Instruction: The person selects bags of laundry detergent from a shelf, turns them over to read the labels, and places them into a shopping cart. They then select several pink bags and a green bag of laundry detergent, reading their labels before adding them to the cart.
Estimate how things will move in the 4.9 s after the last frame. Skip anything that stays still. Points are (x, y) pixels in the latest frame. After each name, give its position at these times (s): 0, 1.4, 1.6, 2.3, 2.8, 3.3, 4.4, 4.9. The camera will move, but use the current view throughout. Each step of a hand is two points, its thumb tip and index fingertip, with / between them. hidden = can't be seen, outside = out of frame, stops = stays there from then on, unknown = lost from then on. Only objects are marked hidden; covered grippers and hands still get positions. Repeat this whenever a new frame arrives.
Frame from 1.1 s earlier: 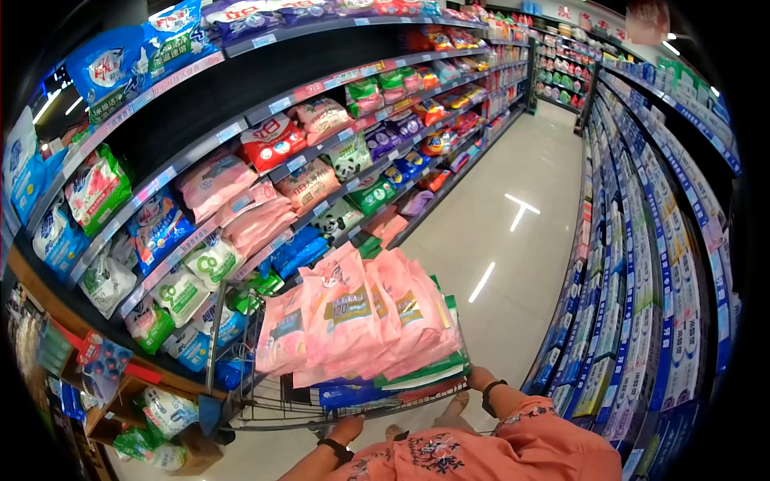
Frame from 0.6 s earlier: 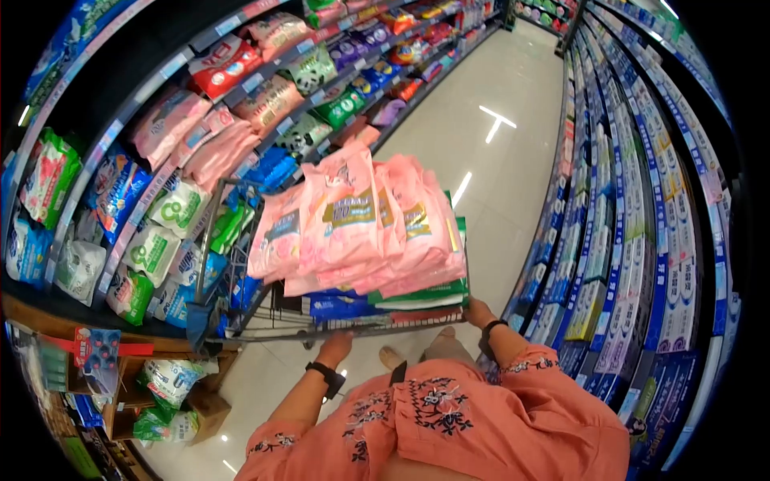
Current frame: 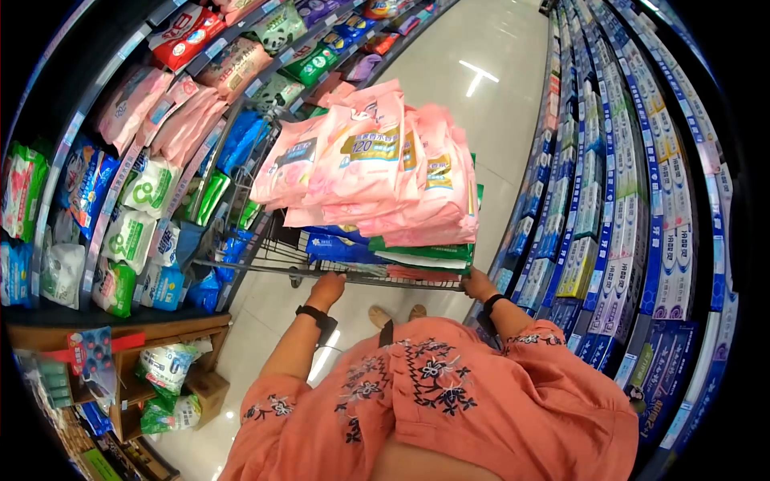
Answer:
loaded metal shopping cart: (343, 214) (380, 174) (382, 169) (390, 169) (385, 165) (282, 112) stops
left hand: (343, 275)/(334, 279) (376, 256)/(369, 240) (377, 252)/(370, 236) (311, 314)/(302, 312) (237, 262)/(243, 260) (25, 208)/(28, 206) (21, 220)/(19, 231) (15, 212)/(12, 217)
right hand: (460, 283)/(461, 274) (448, 279)/(447, 267) (443, 275)/(446, 269) (440, 282)/(442, 268) (422, 290)/(425, 282) (223, 230)/(227, 220) (38, 174)/(41, 155) (27, 176)/(30, 161)

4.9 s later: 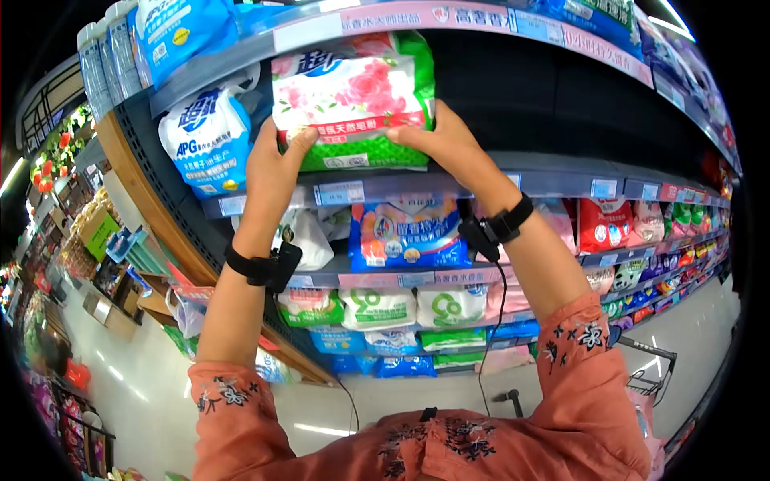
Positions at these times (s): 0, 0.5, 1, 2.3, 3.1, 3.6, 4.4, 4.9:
green and white rose-print detergent bag: (353, 102) (432, 125) (540, 283) (601, 389) (605, 395) (577, 409) (556, 438) (545, 436)
left hand: (313, 128)/(297, 117) (371, 122)/(354, 100) (464, 269)/(453, 239) (541, 359)/(531, 345) (522, 368)/(531, 357) (505, 374)/(533, 366) (503, 374)/(535, 383) (503, 384)/(528, 383)
right hand: (394, 131)/(405, 111) (505, 143)/(492, 131) (582, 319)/(592, 272) (618, 368)/(607, 350) (616, 365)/(603, 348) (543, 453)/(576, 402) (478, 478)/(472, 471) outside/(453, 474)

